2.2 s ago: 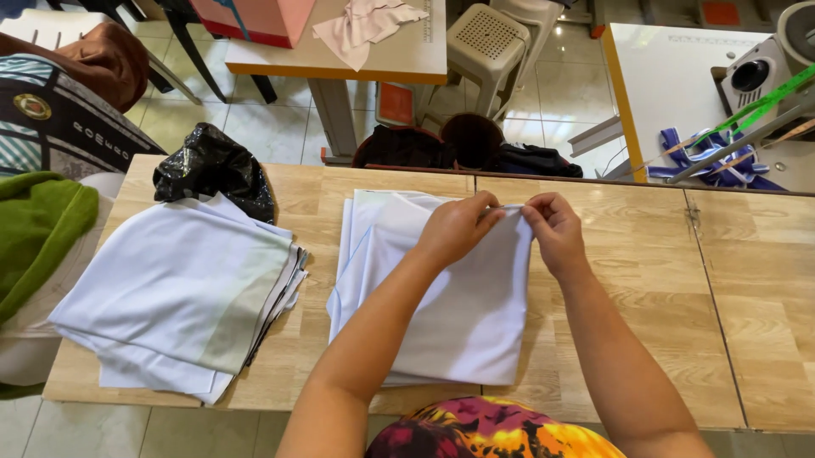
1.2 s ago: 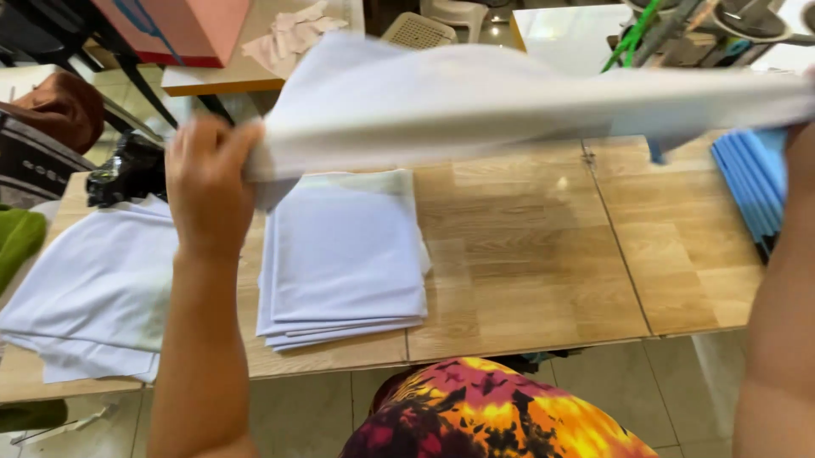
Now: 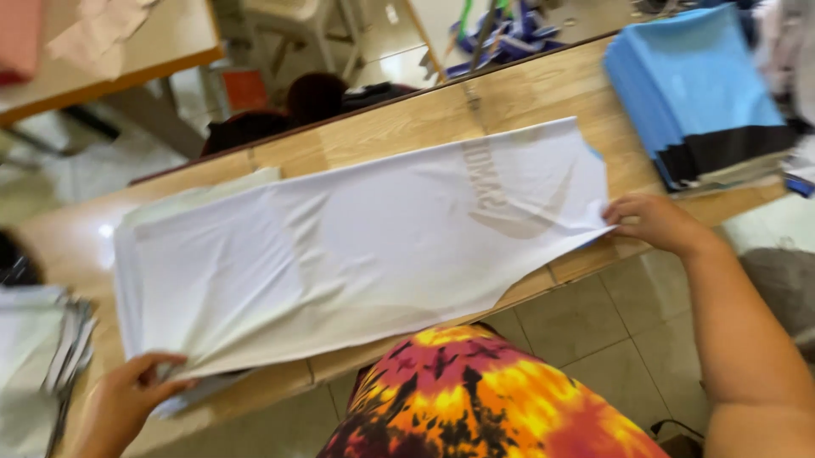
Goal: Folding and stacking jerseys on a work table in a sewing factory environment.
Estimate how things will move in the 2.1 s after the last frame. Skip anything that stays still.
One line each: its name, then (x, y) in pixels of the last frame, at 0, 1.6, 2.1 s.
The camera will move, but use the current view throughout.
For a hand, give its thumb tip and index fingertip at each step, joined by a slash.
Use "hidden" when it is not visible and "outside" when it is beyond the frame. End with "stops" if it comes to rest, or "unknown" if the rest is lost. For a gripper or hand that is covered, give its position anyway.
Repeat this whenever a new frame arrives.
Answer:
light blue jersey panel with lettering and white reverse: (376, 248) (379, 250) (389, 275)
left hand: (190, 381)/(180, 368) outside (99, 395)/(100, 382)

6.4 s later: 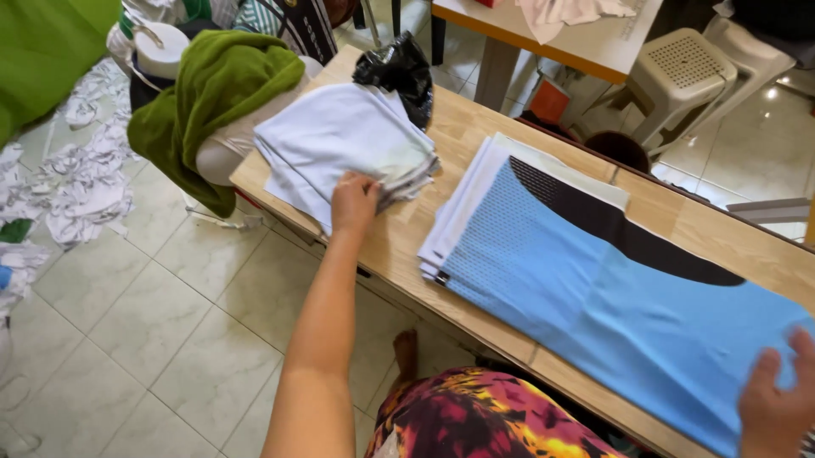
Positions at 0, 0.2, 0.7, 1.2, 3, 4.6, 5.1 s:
light blue jersey panel with black swoosh and white reverse: (344, 140) (336, 136) (305, 120) (304, 107) outside (710, 324) (669, 330)
left hand: (379, 186)/(375, 185) (368, 180)/(368, 181) (343, 158)/(347, 162) (344, 142)/(346, 145) outside (443, 278)/(451, 271) (481, 163)/(466, 179)
right hand: (767, 355)/(792, 334) (546, 236)/(541, 215) (373, 152)/(365, 144) (364, 117)/(357, 112) outside unknown

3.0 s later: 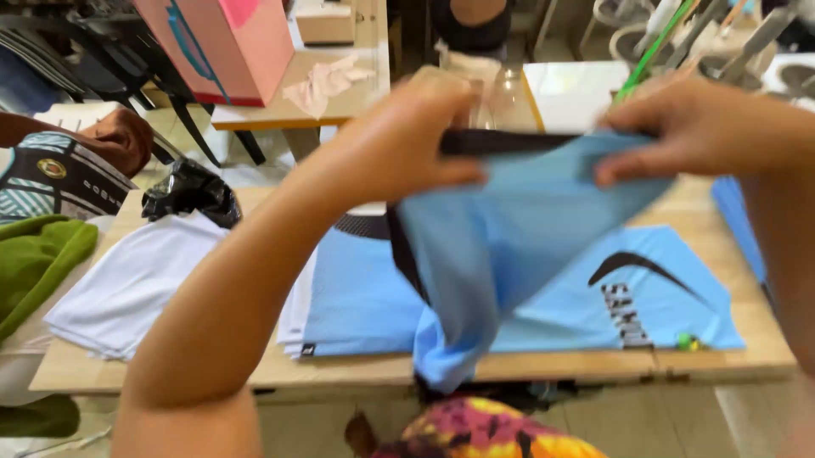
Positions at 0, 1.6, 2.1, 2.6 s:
light blue jersey panel with black swoosh and white reverse: (509, 229) (501, 276) (503, 292) (482, 278)
left hand: (482, 185)/(477, 134) (283, 365)/(287, 355) (298, 245)/(293, 263) (297, 225)/(292, 243)

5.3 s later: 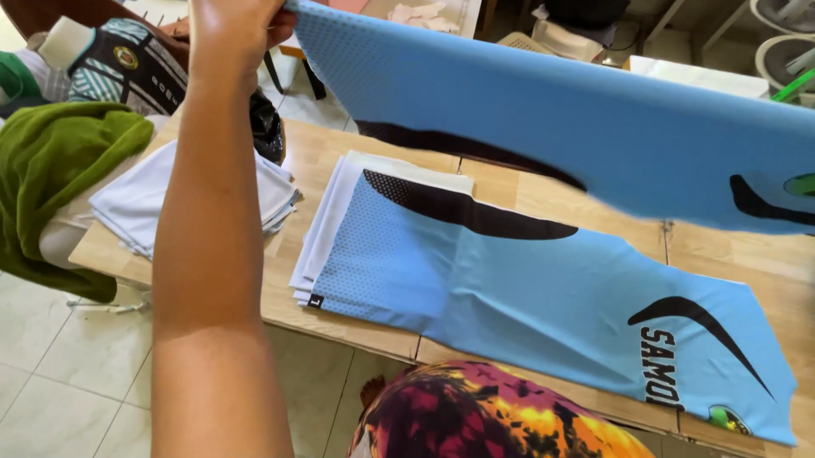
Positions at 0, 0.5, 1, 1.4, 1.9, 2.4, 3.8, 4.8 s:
light blue jersey panel with lettering and white reverse: (541, 299) (541, 299) (541, 299) (541, 299) (541, 299) (541, 299) (541, 299) (371, 225)
light blue jersey panel with black swoosh and white reverse: (560, 121) (535, 274) (533, 286) (534, 290) (539, 293) (531, 292) (534, 293) (525, 289)
left hand: outside (320, 273)/(321, 263) (325, 293)/(324, 291) (314, 290)/(312, 292) (322, 289)/(315, 293) (315, 297)/(309, 299) (325, 300)/(310, 310) (379, 193)/(359, 151)

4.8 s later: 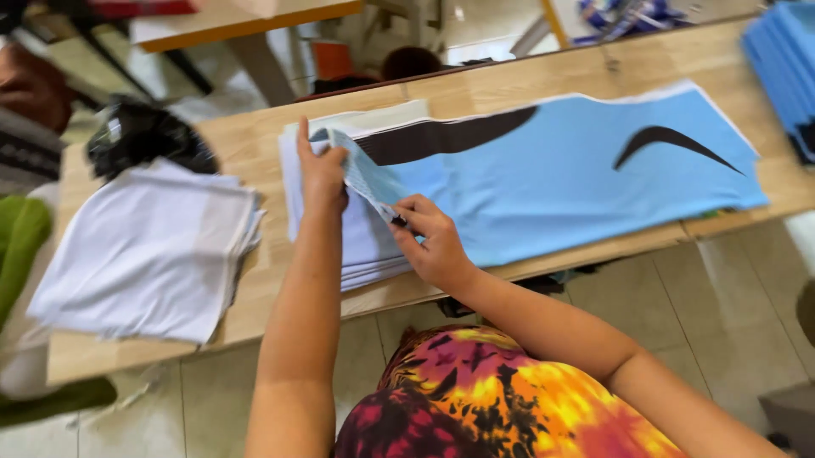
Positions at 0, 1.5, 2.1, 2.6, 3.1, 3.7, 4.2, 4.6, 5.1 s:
light blue jersey panel with lettering and white reverse: (372, 184) (548, 193) (603, 183) (553, 140) (537, 29) (520, 190) outside (499, 137) (528, 213)
left hand: (350, 153)/(306, 120) (738, 110)/(734, 72) (592, 232)/(569, 234) (547, 135)/(534, 128) (598, 46)/(615, 33) (577, 250)/(576, 242) outside (541, 206)/(540, 198) (578, 296)/(581, 294)
right hand: (392, 224)/(383, 213) (789, 183)/outside (551, 126)/(535, 133) (661, 2)/outside outside (710, 191)/(696, 188) outside (681, 142)/(671, 138) (710, 236)/(695, 238)

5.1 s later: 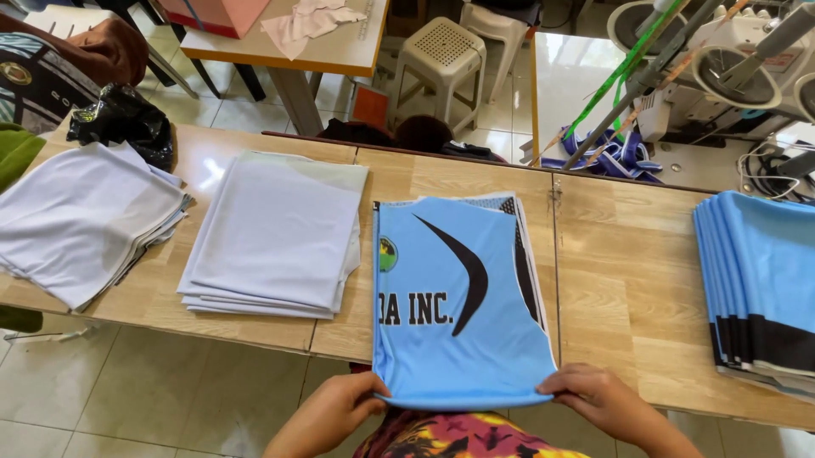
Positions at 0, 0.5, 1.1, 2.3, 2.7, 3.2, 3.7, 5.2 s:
light blue jersey panel with lettering and white reverse: (461, 303) (456, 290) (457, 275) (463, 263) (472, 283) (595, 321) outside outside
left hand: (380, 403)/(386, 403) (377, 369)/(388, 363) (373, 272)/(375, 261) (438, 243)/(442, 210) (416, 257)/(401, 246) (540, 271)/(557, 258) outside (772, 194)/(778, 180)
right hand: (554, 395)/(540, 390) (570, 385)/(554, 377) (541, 277)/(537, 267) (499, 256)/(509, 234) (520, 298)/(543, 296) (655, 361)/(671, 337) outside outside

